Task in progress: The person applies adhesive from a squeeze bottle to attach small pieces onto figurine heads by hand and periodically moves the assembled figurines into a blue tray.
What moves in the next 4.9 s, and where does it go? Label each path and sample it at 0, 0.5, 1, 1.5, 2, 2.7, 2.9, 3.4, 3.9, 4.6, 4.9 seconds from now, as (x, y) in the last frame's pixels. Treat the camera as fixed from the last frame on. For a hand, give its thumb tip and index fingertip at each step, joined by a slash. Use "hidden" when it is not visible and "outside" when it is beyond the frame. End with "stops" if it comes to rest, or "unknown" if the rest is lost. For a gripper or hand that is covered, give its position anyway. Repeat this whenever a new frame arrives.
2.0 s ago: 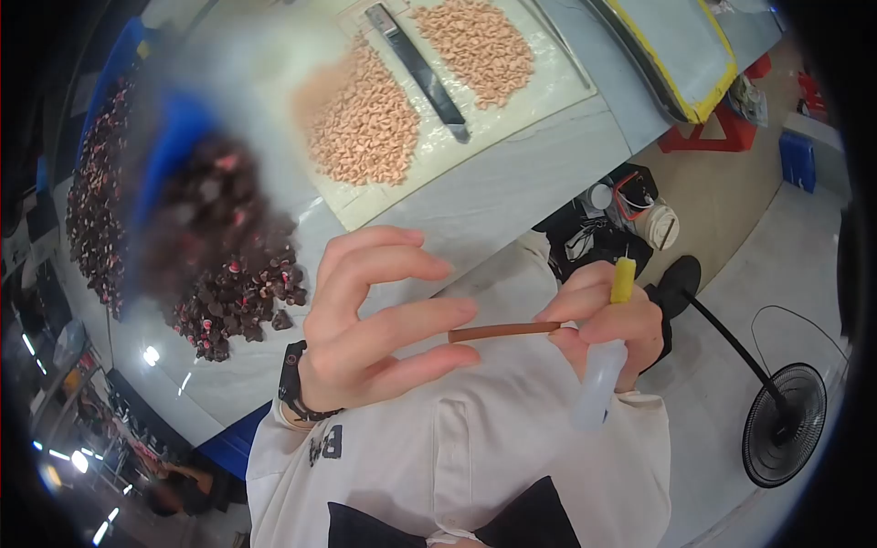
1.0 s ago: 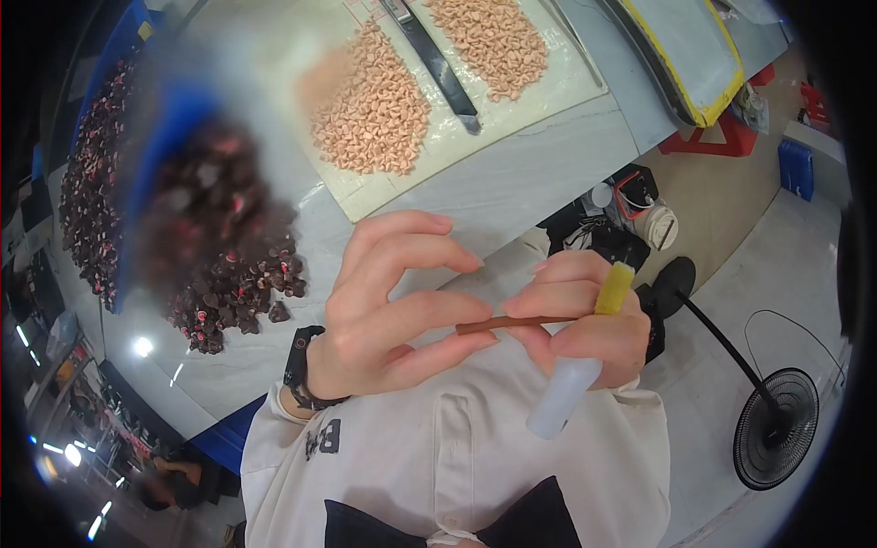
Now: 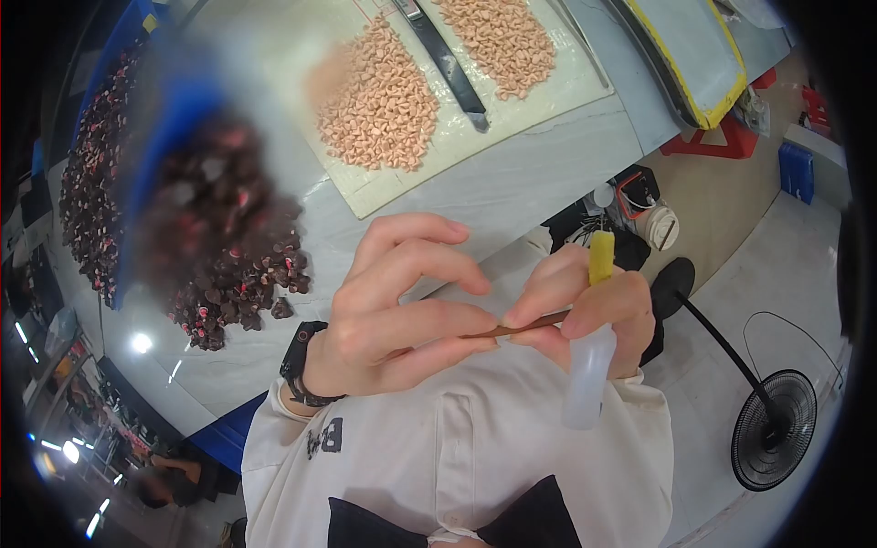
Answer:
translucent glue squeeze bottle with yellow nozzle: (592, 342) (578, 330) (584, 317) (698, 287) (692, 251) (683, 246) (683, 245) (685, 251) (683, 248) (789, 362) (810, 212)
thin brown stick: (517, 326) (507, 321) (504, 333) (639, 253) (666, 233) (668, 235) (668, 235) (668, 235) (669, 236) hidden hidden
left hand: (480, 347)/(485, 316) (472, 334)/(473, 311) (492, 378)/(498, 357) outside outside (387, 502)/(471, 466) (394, 495)/(478, 458) (388, 485)/(492, 433) (358, 458)/(481, 421) (339, 306)/(329, 209) (220, 266)/(179, 226)
right hand: (516, 343)/(559, 323) (501, 341)/(555, 311) (504, 338)/(559, 302) (683, 253)/(703, 257) (682, 236)/(690, 246) (672, 232)/(684, 239) (672, 233)/(683, 240) (673, 236)/(685, 246) (673, 235)/(684, 242) (750, 369)/(784, 364) unknown

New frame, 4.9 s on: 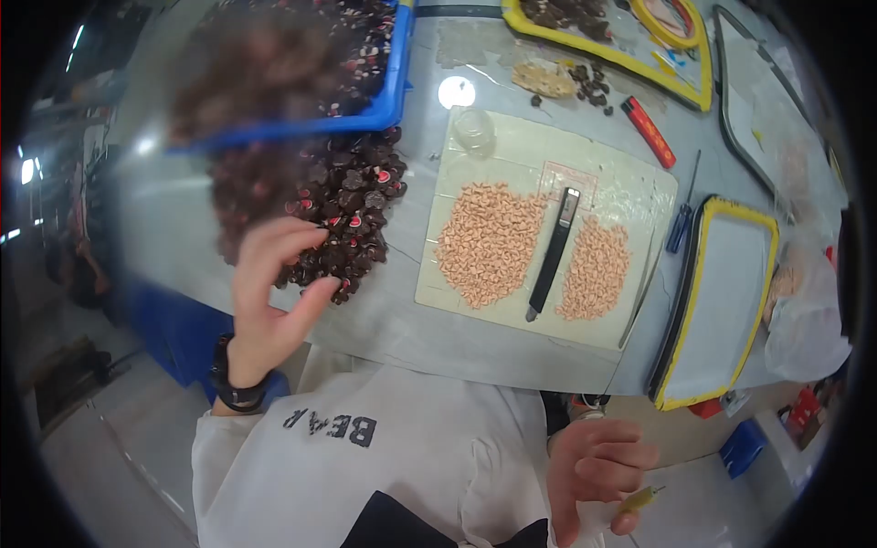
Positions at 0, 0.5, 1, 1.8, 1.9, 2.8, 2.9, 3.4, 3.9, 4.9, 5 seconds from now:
translucent glue squeeze bottle with yellow nozzle: (610, 518) (590, 480) (554, 459) (480, 457) (488, 454) (460, 432) (466, 443) (456, 423) (455, 414) (510, 344) (505, 342)
dark brown figurine head with red mouth: hidden hidden hidden hidden hidden (419, 355) (419, 357) (413, 348) (414, 344) (408, 319) (405, 315)
right hand: (556, 547)/(619, 529) (558, 501)/(614, 458) (546, 461)/(606, 426) (453, 461)/(495, 435) (452, 471)/(500, 435) (446, 506)/(467, 412) (451, 506)/(468, 417) (455, 476)/(453, 393) (454, 465)/(452, 386) (498, 315)/(511, 306) (494, 319)/(505, 306)

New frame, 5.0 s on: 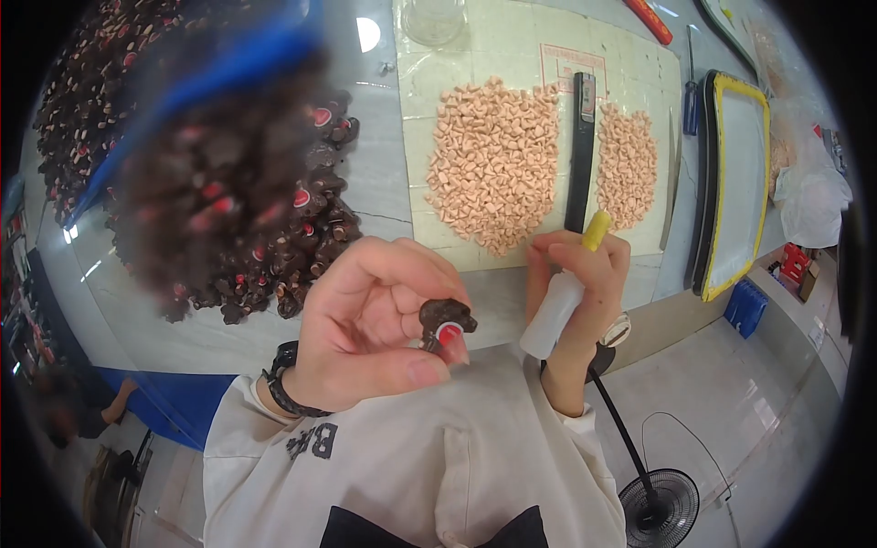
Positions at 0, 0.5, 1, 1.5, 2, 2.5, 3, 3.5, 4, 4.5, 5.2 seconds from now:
translucent glue squeeze bottle with yellow nozzle: (563, 292) (538, 295) (537, 293) (599, 397) (595, 393) (645, 290) (612, 404) (584, 387) (593, 409) (592, 400) (599, 405)
dark brown figurine head with red mouth: (447, 323) (447, 320) (447, 317) (486, 365) (488, 375) (481, 359) (503, 399) (495, 388) (508, 354) (516, 360) (517, 377)
small peach plastic piece: hidden hidden hidden (506, 391) (509, 387) (488, 348) (520, 394) (512, 381) (496, 370) hidden hidden
small peach plastic piece: hidden hidden hidden hidden hidden hidden (543, 356) (529, 333) (524, 371) (525, 375) (526, 381)
left hand: (433, 385)/(434, 286) (427, 374)/(434, 276) (428, 370)/(437, 271) (461, 398)/(505, 332) (469, 416)/(505, 352) (470, 403)/(492, 332) (488, 425)/(549, 349) (481, 416)/(533, 333) (491, 370)/(498, 342) (489, 360)/(500, 364) (498, 380)/(502, 372)
right hand: (532, 265)/(552, 246) (516, 276)/(524, 251) (515, 276)/(525, 249) (498, 385)/(582, 396) (492, 388)/(568, 385) (621, 248)/(655, 253) (545, 353)/(612, 398) (510, 344)/(555, 353) (500, 357)/(576, 387) (504, 369)/(563, 381) (511, 374)/(588, 391)

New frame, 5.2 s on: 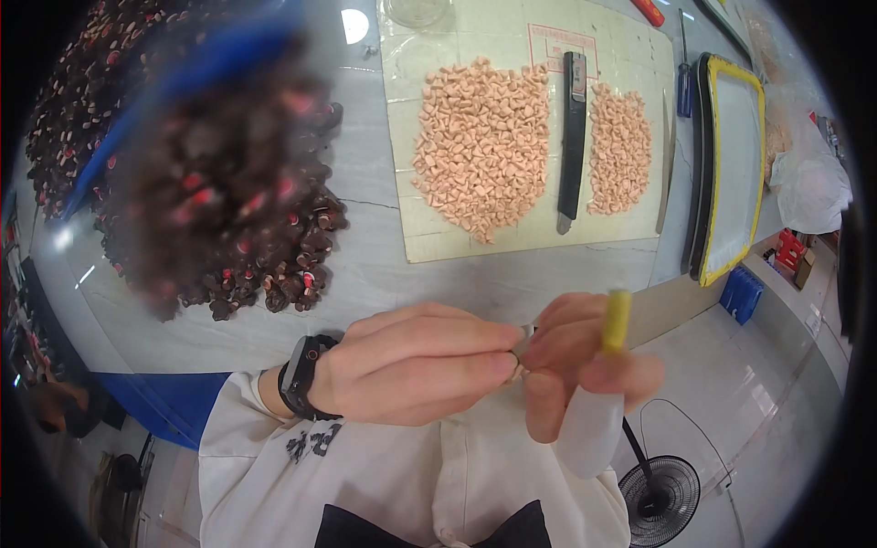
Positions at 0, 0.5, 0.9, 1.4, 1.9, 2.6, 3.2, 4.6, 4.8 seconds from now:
translucent glue squeeze bottle with yellow nozzle: (599, 395) (575, 440) (624, 462) (634, 420) (638, 396) (609, 438) (582, 426) (579, 304) (537, 293)
dark brown figurine head with red mouth: (511, 366) (477, 376) hidden hidden hidden hidden hidden hidden hidden
dark brown figurine head with red mouth: hidden hidden hidden (149, 290) (117, 270) (467, 359) (458, 343) (419, 347) (413, 345)
small peach plastic piece: (521, 370) (491, 392) hidden hidden hidden hidden hidden hidden hidden
left hand: (491, 370)/(494, 361) (469, 417)/(489, 352) unknown
right hand: (504, 363)/(586, 380) (494, 392)/(568, 422) (584, 482)/(638, 431) (615, 434)/(652, 369) (613, 419)/(649, 352) (571, 532)/(625, 440) (615, 499)/(547, 395) (524, 256)/(561, 262) (503, 258)/(527, 256)

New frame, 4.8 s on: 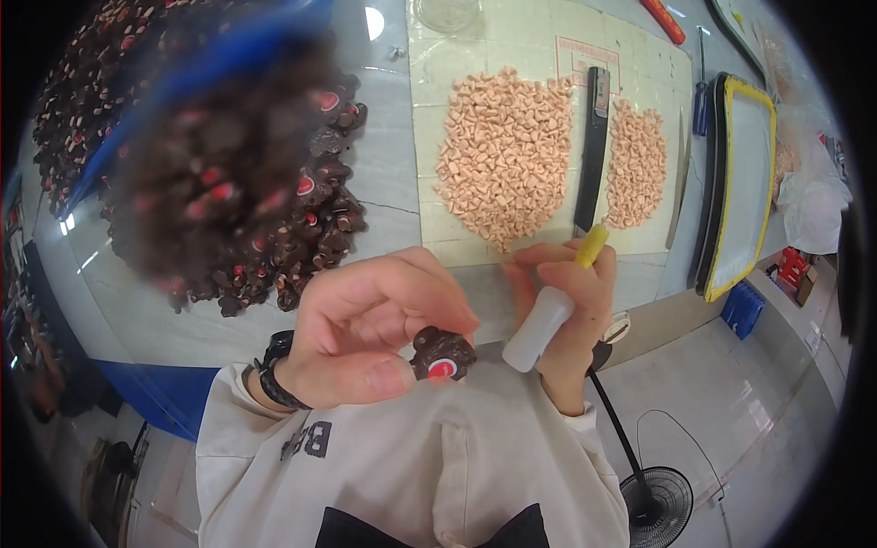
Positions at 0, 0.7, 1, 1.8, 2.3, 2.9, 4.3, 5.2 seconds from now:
translucent glue squeeze bottle with yellow nozzle: (552, 304) (594, 410) (571, 404) (636, 269) (587, 389) (584, 376) (619, 417) (679, 396)
dark brown figurine head with red mouth: (441, 355) (468, 357) (468, 359) (495, 324) (504, 347) (502, 358) (500, 339) hidden
small peach plastic piece: hidden (495, 388) (476, 376) (501, 308) (507, 327) (513, 347) hidden hidden
small peach plastic piece: hidden hidden hidden (607, 222) (518, 318) (519, 309) hidden hidden
left hand: (384, 394)/(452, 319) (458, 344)/(488, 325) (463, 354)/(483, 336) (468, 345)/(493, 275) (479, 371)/(530, 300) (475, 378)/(525, 294) (467, 350)/(526, 325) (179, 310)/(164, 296)
right hand: (520, 268)/(546, 269) (488, 380)/(569, 404) (495, 387)/(521, 392) (616, 228)/(647, 232) (514, 331)/(583, 355) (516, 338)/(556, 334) (564, 376)/(637, 389) (673, 362)/(710, 345)

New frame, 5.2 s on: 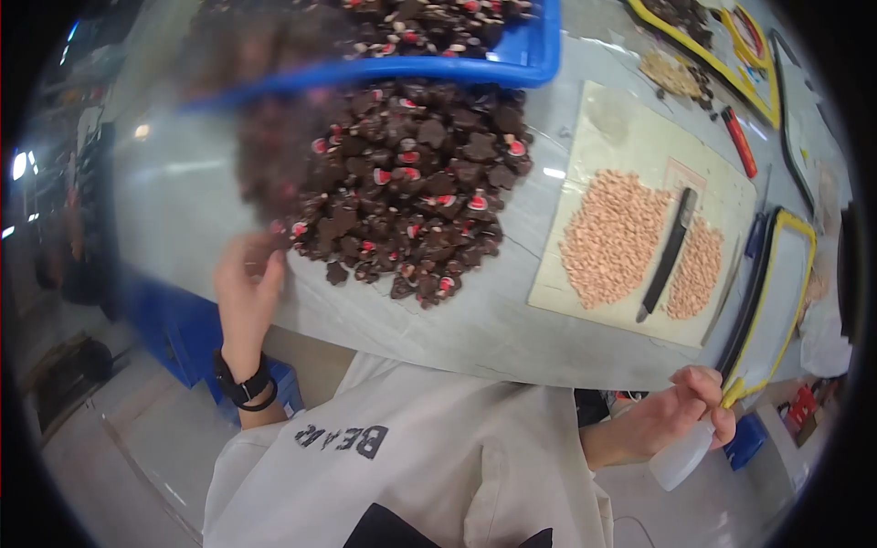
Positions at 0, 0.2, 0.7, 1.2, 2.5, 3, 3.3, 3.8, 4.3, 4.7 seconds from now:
translucent glue squeeze bottle with yellow nozzle: (695, 440) (689, 449) (640, 481) (642, 453) (635, 388) (606, 348) (633, 408) (653, 417) (661, 423) (646, 419)
dark brown figurine head with red mouth: (277, 236) (230, 256) (600, 384) (587, 367) (556, 327) (572, 340) (573, 361) (574, 395) (579, 369) (582, 365)
small peach plastic piece: hidden hidden hidden hidden hidden hidden (613, 343) (614, 366) (612, 390) (586, 379)
left hand: (276, 256)/(266, 236) (219, 271)/(212, 241) (581, 395)/(615, 368) (558, 393)/(607, 326) (534, 373)/(554, 273) (545, 386)/(576, 300) (559, 387)/(603, 304) (548, 418)/(625, 341) (556, 380)/(605, 340) (564, 379)/(579, 359)
right hand: (696, 410)/(723, 405) (685, 433)/(717, 421) (572, 547)/(641, 468) (625, 527)/(634, 414) (614, 335)/(642, 345) (598, 315)/(619, 315) (601, 342)/(641, 361) (600, 363)/(661, 386) (592, 381)/(665, 405) (567, 379)/(646, 395)

